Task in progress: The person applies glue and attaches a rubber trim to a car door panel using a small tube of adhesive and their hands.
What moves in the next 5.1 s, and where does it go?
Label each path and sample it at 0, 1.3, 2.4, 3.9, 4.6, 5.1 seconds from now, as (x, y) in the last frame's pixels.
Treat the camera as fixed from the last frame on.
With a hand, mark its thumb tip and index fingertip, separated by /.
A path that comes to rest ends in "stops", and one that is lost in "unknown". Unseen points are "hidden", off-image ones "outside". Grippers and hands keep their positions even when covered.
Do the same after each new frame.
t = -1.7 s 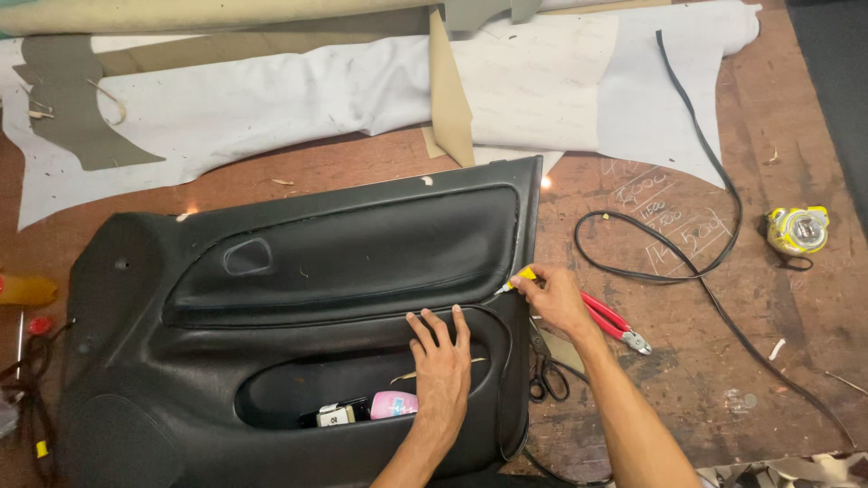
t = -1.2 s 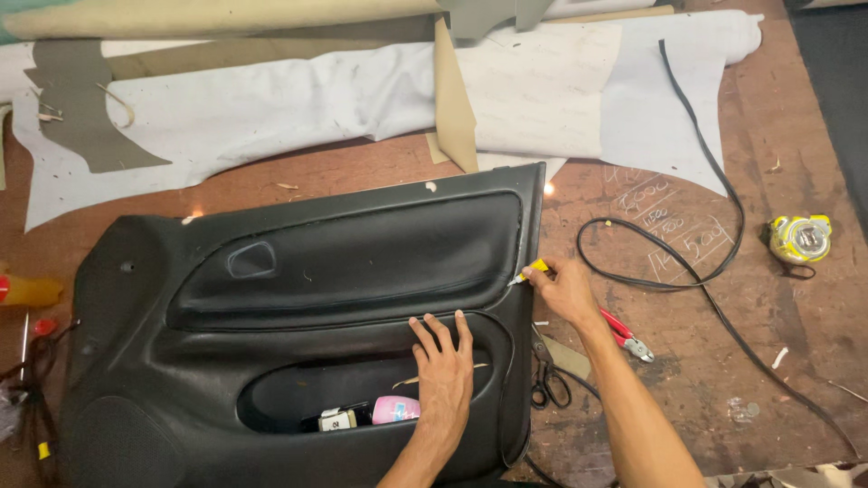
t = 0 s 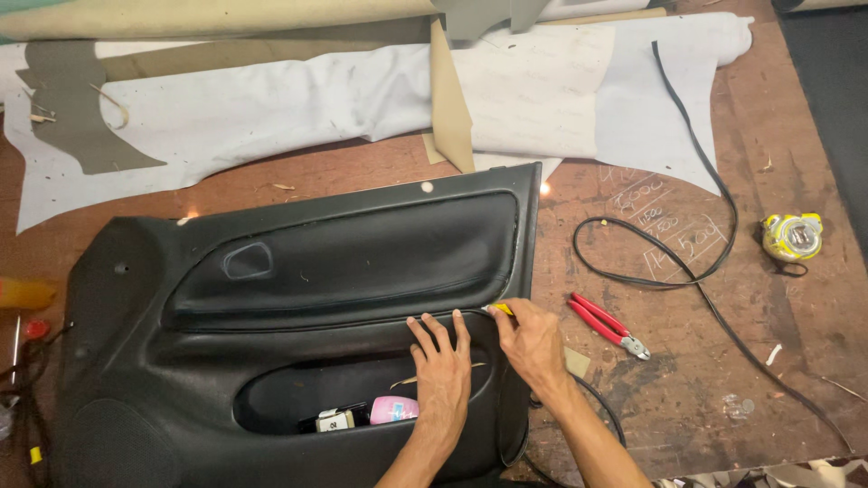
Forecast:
small yellow glue tube with white nozzle: (500, 309) (504, 305) (435, 310) (141, 312) (141, 312) (352, 315)
black rubber trim strip: (481, 313) (482, 312) (510, 352) (500, 327) (481, 339) (495, 335)
left hand: (455, 357)/(452, 311) (453, 356)/(449, 309) (458, 353)/(441, 323) (451, 363)/(452, 317) (451, 370)/(443, 339) (446, 366)/(450, 321)
right hand: (495, 307)/(500, 305) (502, 306)/(504, 302) (452, 311)/(444, 305) (497, 334)/(498, 320) (414, 327)/(413, 305) (351, 333)/(354, 310)

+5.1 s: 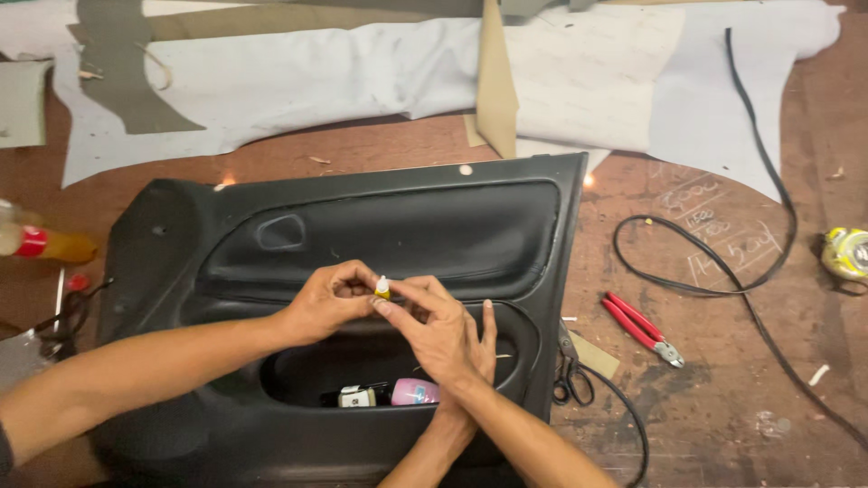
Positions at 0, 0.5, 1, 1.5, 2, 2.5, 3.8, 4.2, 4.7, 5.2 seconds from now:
small yellow glue tube with white nozzle: (382, 289) (506, 269) (540, 305) (529, 304) (536, 299) (532, 300) (600, 294) (643, 344) (640, 347) (636, 353)
black rubber trim strip: (526, 323) (512, 313) (536, 340) (536, 340) (533, 339) (535, 337) (534, 340) (540, 339) (540, 339) (524, 319)
left hand: (473, 348)/(481, 304) (479, 355)/(480, 309) (479, 356)/(483, 309) (477, 355)/(481, 310) (476, 354)/(480, 308) (476, 353)/(481, 307) (474, 352)/(482, 307) (471, 353)/(483, 307) (471, 352)/(483, 306) (493, 347)/(483, 307)
right hand: (381, 308)/(385, 284) (508, 285)/(506, 267) (551, 311)/(543, 297) (536, 307)/(535, 297) (545, 301)/(541, 291) (542, 301)/(540, 290) (609, 302)/(607, 289) (639, 351)/(655, 342) (641, 353)/(655, 349) (519, 323)/(526, 308)

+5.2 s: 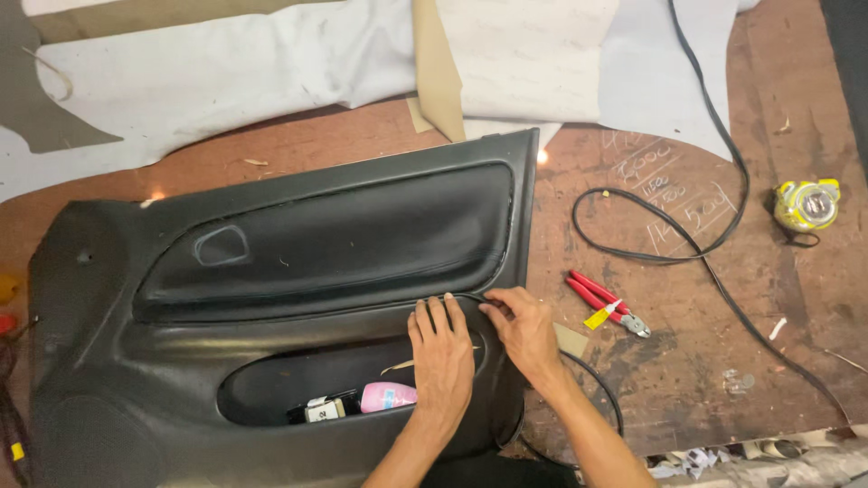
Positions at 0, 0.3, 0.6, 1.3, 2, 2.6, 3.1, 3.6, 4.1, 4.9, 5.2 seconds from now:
black rubber trim strip: (487, 301) (494, 290) (494, 292) (490, 293) (485, 286) (480, 285) (486, 288) (496, 284) (495, 275) stops
left hand: (459, 332)/(445, 292) (458, 306)/(449, 301) (459, 299)/(446, 299) (463, 300)/(441, 305) (461, 302)/(439, 304) (468, 299)/(446, 298) (478, 295)/(457, 287) (479, 289)/(461, 285) (479, 292)/(460, 289) (486, 286)/(464, 286) (487, 280)/(467, 280)
right hand: (482, 306)/(489, 290) (500, 291)/(500, 283) (501, 290)/(502, 283) (498, 288)/(498, 282) (492, 283)/(493, 279) (484, 279)/(493, 274) (489, 283)/(501, 273) (503, 286)/(500, 277) (499, 274)/(500, 267) stops

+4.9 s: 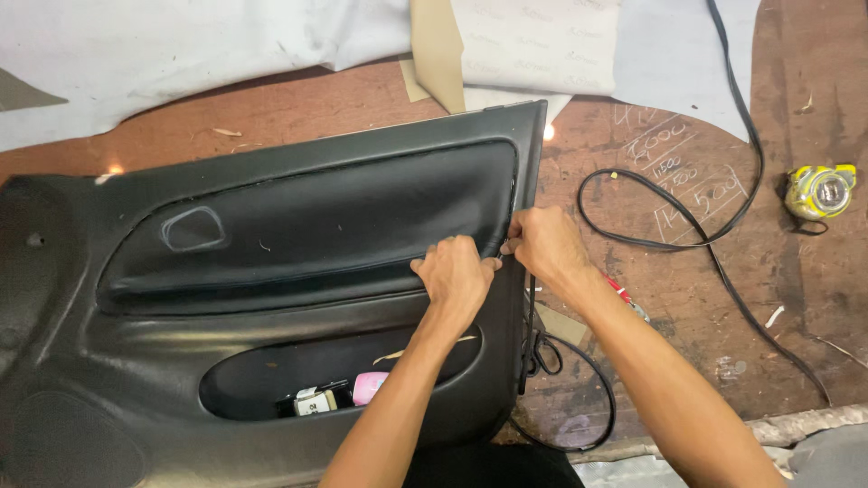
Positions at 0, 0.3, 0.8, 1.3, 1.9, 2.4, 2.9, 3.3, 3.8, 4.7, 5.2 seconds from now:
black rubber trim strip: (503, 252) (501, 249) (505, 248) (500, 248) (507, 245) (504, 239) (501, 237) (499, 238) (500, 239) (519, 194) (548, 191)
right hand: (506, 244)/(513, 236) (506, 249)/(511, 238) (511, 242)/(509, 234) (511, 237)/(511, 228) (521, 240)/(508, 232) (515, 232)/(506, 231) (511, 230)/(506, 227) (506, 231)/(505, 225) (508, 227)/(506, 215) (544, 176)/(526, 166) (573, 164)/(559, 128)

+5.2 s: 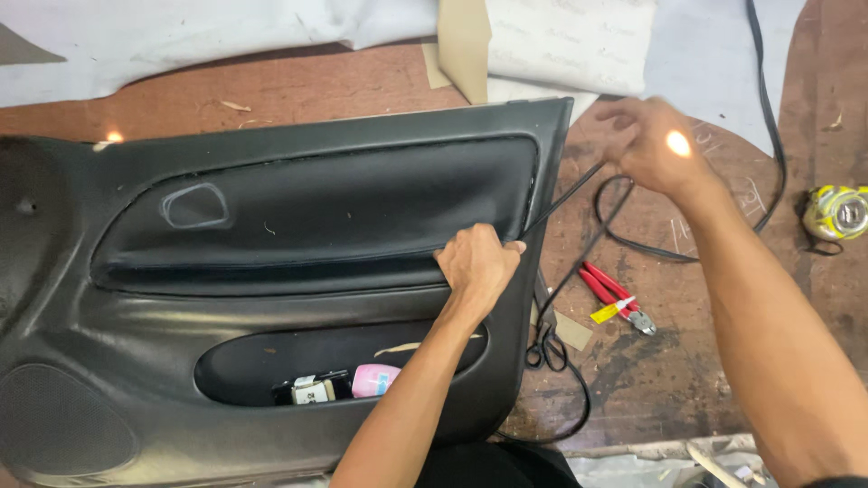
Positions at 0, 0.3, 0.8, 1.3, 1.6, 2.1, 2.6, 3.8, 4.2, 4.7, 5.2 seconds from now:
black rubber trim strip: (576, 187) (538, 217) (530, 231) (524, 231) (524, 232) (527, 229) (530, 228) (540, 231) (540, 222) (528, 221) (528, 223)
left hand: (522, 246)/(494, 255) (522, 245)/(494, 251) (522, 246)/(493, 253) (522, 249)/(495, 258) (522, 249)/(495, 258) (522, 241)/(498, 243) (523, 254)/(501, 249) (506, 271)/(492, 254) (506, 266)/(499, 250) stops
right hand: (604, 161)/(593, 122) (557, 218)/(547, 198) (539, 239)/(535, 223) (527, 231)/(526, 217) (528, 229)/(529, 219) (533, 230)/(532, 220) (535, 229)/(534, 212) (528, 265)/(546, 230) (526, 262)/(546, 225) (511, 258)/(536, 239) (512, 260)/(538, 244)

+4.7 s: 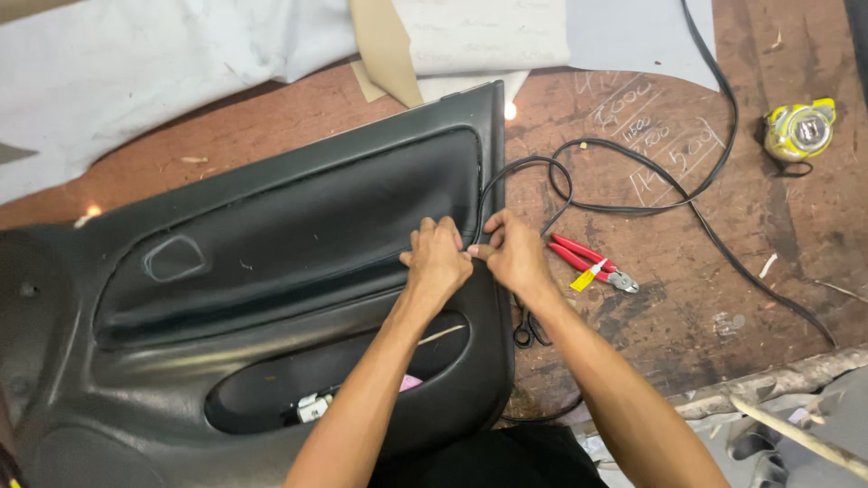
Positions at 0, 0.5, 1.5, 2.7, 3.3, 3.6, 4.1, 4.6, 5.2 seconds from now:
black rubber trim strip: (480, 214) (483, 217) (496, 202) (543, 251) (551, 171) (482, 183) (457, 189) (453, 184) (445, 185)
left hand: (465, 258)/(456, 247) (463, 262)/(450, 247) (470, 259)/(445, 242) (469, 257)/(442, 244) (542, 240)/(550, 264) (440, 151)/(427, 155) (406, 232)/(386, 207) (405, 232)/(395, 216) (405, 237)/(395, 218)
right hand: (473, 252)/(493, 231) (475, 254)/(498, 235) (478, 247)/(505, 230) (530, 271)/(543, 240) (612, 202)/(619, 176) (511, 236)/(523, 207) (423, 251)/(425, 238) (421, 241)/(425, 238) (416, 238)/(420, 237)

